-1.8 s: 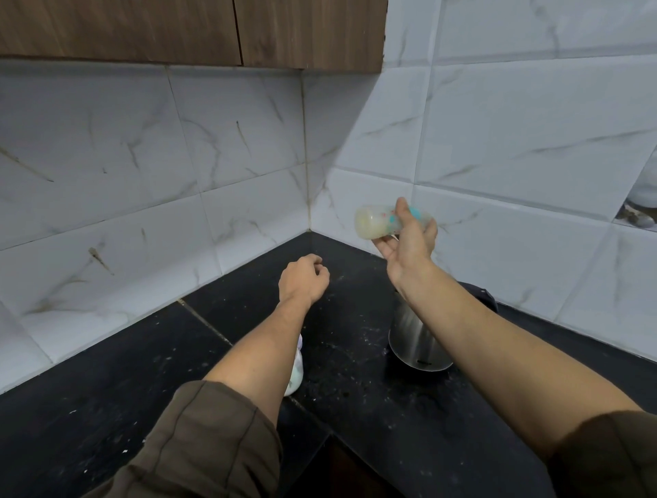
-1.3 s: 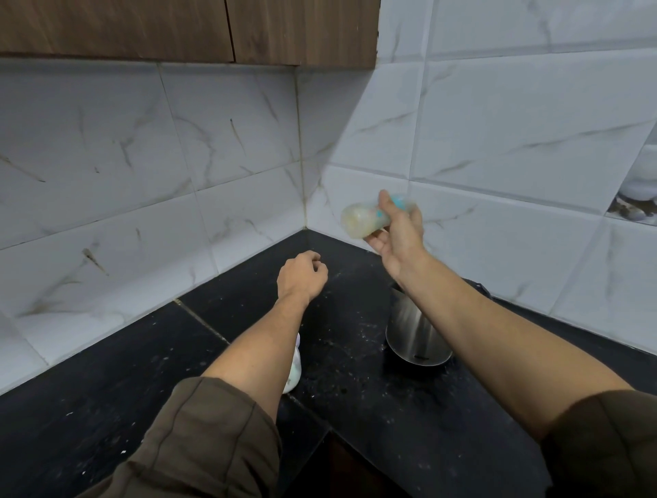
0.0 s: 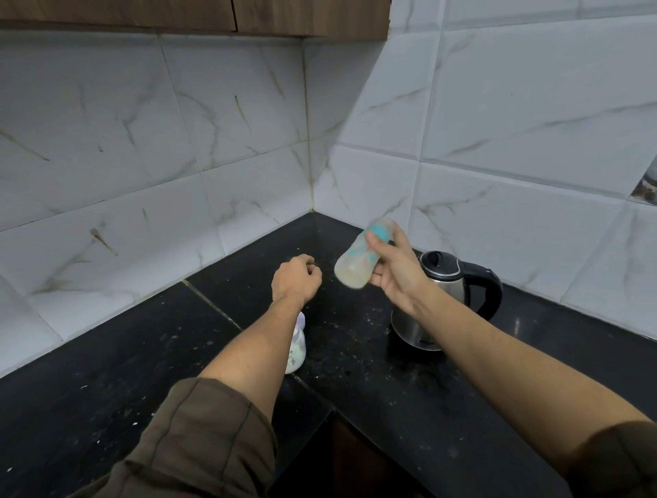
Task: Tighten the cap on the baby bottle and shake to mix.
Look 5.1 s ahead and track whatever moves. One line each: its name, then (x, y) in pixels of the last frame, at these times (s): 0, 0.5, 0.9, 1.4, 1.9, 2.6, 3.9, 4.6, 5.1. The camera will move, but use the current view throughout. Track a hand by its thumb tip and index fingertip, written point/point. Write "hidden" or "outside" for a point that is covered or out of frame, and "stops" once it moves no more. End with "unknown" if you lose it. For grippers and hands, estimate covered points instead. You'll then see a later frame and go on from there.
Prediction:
baby bottle with blue collar: (364, 255) (350, 276) (349, 287) (356, 280) (361, 268) (361, 269) (366, 241) (378, 233) (369, 251)
right hand: (364, 238)/(372, 226) (346, 272)/(348, 228) (344, 284)/(335, 239) (347, 258)/(346, 261) (353, 249)/(352, 259) (353, 247)/(354, 256) (362, 243)/(365, 204) (375, 229)/(388, 198) (365, 253)/(371, 215)

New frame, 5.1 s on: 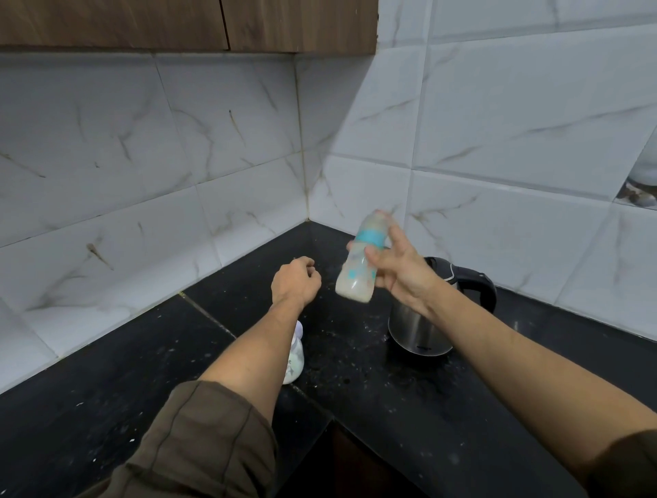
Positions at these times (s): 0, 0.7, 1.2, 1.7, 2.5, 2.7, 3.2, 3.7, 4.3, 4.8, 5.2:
baby bottle with blue collar: (363, 258) (364, 252) (361, 274) (357, 301) (358, 280) (354, 293) (352, 263) (343, 276) (350, 306) (355, 293) (357, 292)
right hand: (359, 260)/(364, 223) (362, 249)/(368, 215) (359, 257)/(357, 261) (344, 279)/(342, 281) (353, 257)/(352, 265) (344, 273)/(342, 272) (352, 257)/(352, 218) (342, 269)/(340, 225) (347, 298)/(337, 257) (352, 271)/(351, 273) (352, 273)/(351, 281)

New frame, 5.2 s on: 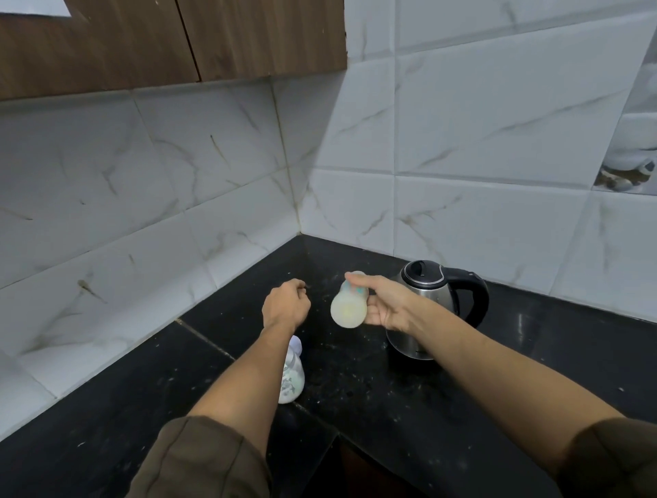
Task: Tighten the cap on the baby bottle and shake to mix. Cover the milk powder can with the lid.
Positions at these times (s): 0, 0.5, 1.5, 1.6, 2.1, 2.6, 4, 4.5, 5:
baby bottle with blue collar: (350, 302) (344, 315) (339, 288) (341, 279) (346, 307) (354, 355) (350, 360) stops
round lilac lid: (295, 345) (295, 345) (295, 345) (295, 345) (295, 345) (295, 345) (283, 347) (276, 301) (267, 336)
left hand: (299, 289)/(303, 282) (300, 286)/(305, 279) (296, 286)/(300, 279) (295, 286)/(300, 280) (293, 289)/(298, 281) (288, 301)/(293, 295) (238, 313)/(243, 303) (242, 313)/(246, 300) (237, 350)/(242, 331)
right hand: (341, 285)/(342, 292) (330, 295)/(329, 290) (338, 283)/(333, 239) (341, 271)/(342, 230) (337, 313)/(340, 272) (347, 366)/(350, 330) (302, 353)/(271, 340) (277, 322)/(270, 291) (267, 360)/(268, 327)

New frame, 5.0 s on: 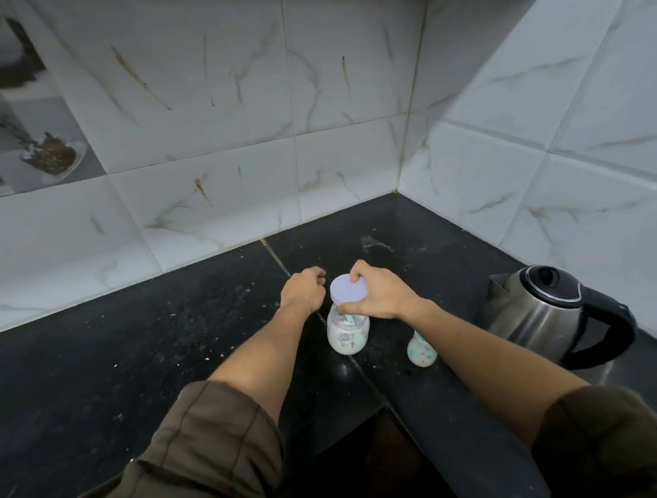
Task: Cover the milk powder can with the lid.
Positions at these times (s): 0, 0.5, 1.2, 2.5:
round lilac lid: (349, 289) (346, 309) (344, 307) (357, 287)
clear milk powder jar: (348, 330) (348, 331) (348, 330) (360, 311)
left hand: (313, 288)/(321, 273) (337, 343)/(334, 302) (355, 346)/(340, 312) (373, 324)/(353, 291)
right hand: (342, 311)/(349, 279) (340, 333)/(345, 295) (336, 316)/(369, 310) (349, 301)/(367, 288)

